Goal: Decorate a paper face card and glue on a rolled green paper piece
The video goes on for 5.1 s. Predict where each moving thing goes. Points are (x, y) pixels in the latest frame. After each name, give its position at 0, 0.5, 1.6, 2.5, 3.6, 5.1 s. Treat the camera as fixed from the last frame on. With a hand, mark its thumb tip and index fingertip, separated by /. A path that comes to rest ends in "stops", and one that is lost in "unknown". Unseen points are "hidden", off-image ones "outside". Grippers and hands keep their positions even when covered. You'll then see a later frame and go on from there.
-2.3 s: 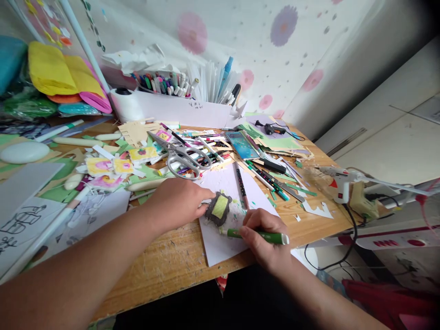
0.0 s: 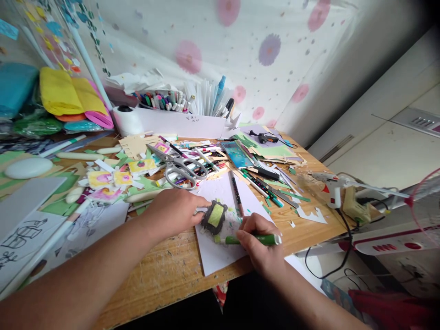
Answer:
green marker with white end: (252, 240) (240, 240) (230, 246) (231, 243) (233, 242) (317, 245)
right hand: (237, 229)/(247, 241) (227, 231)/(236, 243) (216, 235)/(225, 247) (220, 234)/(229, 248) (218, 233)/(226, 246) (309, 237)/(308, 246)

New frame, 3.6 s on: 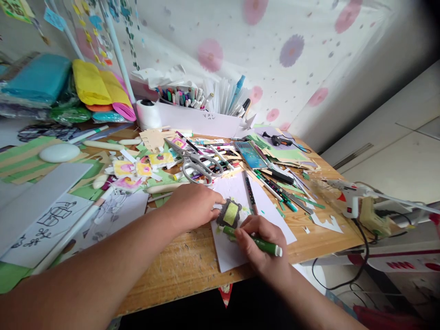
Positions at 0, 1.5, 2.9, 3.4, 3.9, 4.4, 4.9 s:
green marker with white end: (252, 240) (337, 252) (281, 205) (304, 197) (263, 170) stops
black and green paper cutout: (230, 214) (231, 207) (261, 222) (241, 191) stops
left hand: (217, 212)/(223, 204) (228, 185)/(215, 188) (261, 184)/(253, 196) (247, 175)/(245, 177) (230, 184)/(235, 189) (228, 187)/(237, 192) (228, 187)/(237, 192)
right hand: (237, 230)/(245, 244) (329, 243)/(327, 252) (273, 215)/(268, 206) (292, 197)/(286, 193) (253, 166)/(261, 169) (250, 167)/(257, 174) (251, 166)/(259, 174)

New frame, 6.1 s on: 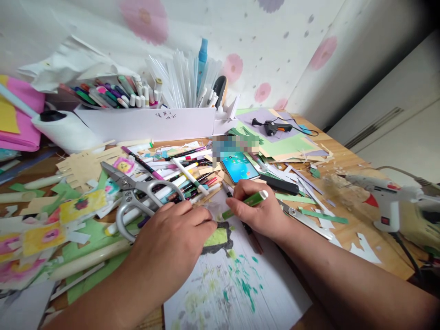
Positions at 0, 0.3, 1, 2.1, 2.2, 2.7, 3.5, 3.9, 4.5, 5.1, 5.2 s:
green marker with white end: (245, 204) (247, 198) (248, 196) (250, 205) (246, 210) (247, 203) (248, 201) (250, 205) (255, 197) (236, 219) (235, 220)
black and green paper cutout: (214, 237) (214, 237) (214, 241) (214, 247) (214, 247) (214, 250) stops
left hand: (195, 229)/(214, 234) (196, 229)/(214, 233) (200, 230)/(217, 236) (205, 232)/(218, 240) (204, 233)/(218, 240) (204, 235)/(218, 242) (208, 236)/(221, 244) (207, 238)/(221, 244) (192, 232)/(208, 239) (186, 240)/(203, 241) (186, 239)/(204, 242)
right hand: (229, 199)/(244, 209) (229, 197)/(244, 206) (231, 194)/(245, 202) (231, 203)/(248, 209) (230, 207)/(246, 214) (232, 198)/(248, 206) (232, 200)/(248, 208) (231, 199)/(247, 207) (236, 192)/(250, 201) (217, 219)/(235, 225) (216, 218)/(234, 225)

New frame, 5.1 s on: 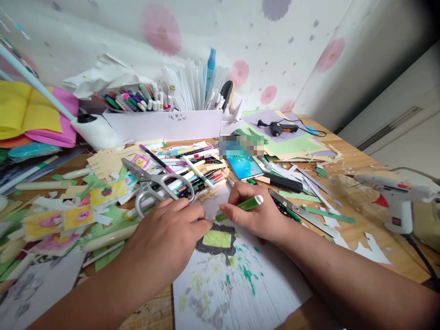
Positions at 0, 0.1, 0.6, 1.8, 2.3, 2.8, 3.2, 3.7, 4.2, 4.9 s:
green marker with white end: (239, 208) (238, 209) (239, 207) (240, 213) (243, 207) (243, 206) (240, 209) (242, 204) (244, 196) (236, 204)
right hand: (221, 207)/(237, 214) (221, 207)/(237, 213) (222, 204)/(238, 212) (224, 205)/(240, 214) (225, 203)/(241, 212) (224, 205)/(239, 213) (224, 206)/(240, 213) (224, 204)/(239, 212) (229, 195)/(243, 203) (220, 201)/(235, 208)

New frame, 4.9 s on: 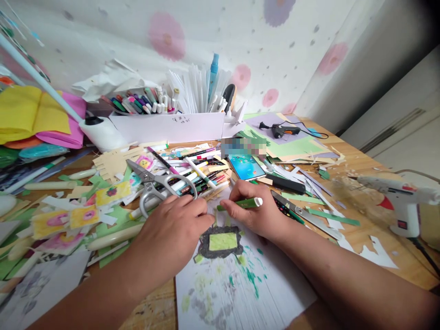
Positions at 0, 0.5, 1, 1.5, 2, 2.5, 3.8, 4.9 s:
left hand: (194, 222)/(209, 227) (191, 222)/(211, 226) (192, 221)/(211, 226) (190, 222)/(210, 228) (191, 225)/(208, 234) (194, 229)/(211, 236) (185, 225)/(198, 235) (186, 225)/(203, 235)
right hand: (223, 202)/(238, 209) (225, 199)/(240, 205) (226, 199)/(240, 206) (226, 200)/(242, 207) (224, 212)/(240, 217) (223, 206)/(237, 211) stops

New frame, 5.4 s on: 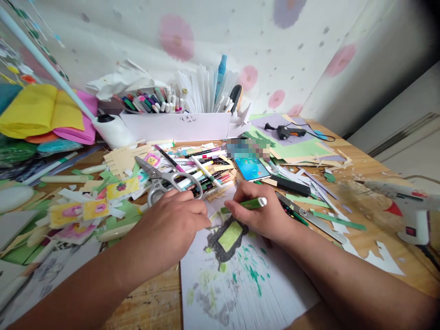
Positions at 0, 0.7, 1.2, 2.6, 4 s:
green marker with white end: (243, 205) (240, 208) (238, 208) (252, 199) (244, 207)
left hand: (188, 224)/(204, 235) (192, 223)/(203, 235) (194, 224)/(202, 236) (186, 211)/(198, 219) (186, 214)/(198, 224)
right hand: (225, 208)/(239, 215) (225, 208)/(238, 215) (222, 208)/(236, 214) (235, 196)/(249, 202) (229, 203)/(243, 210)

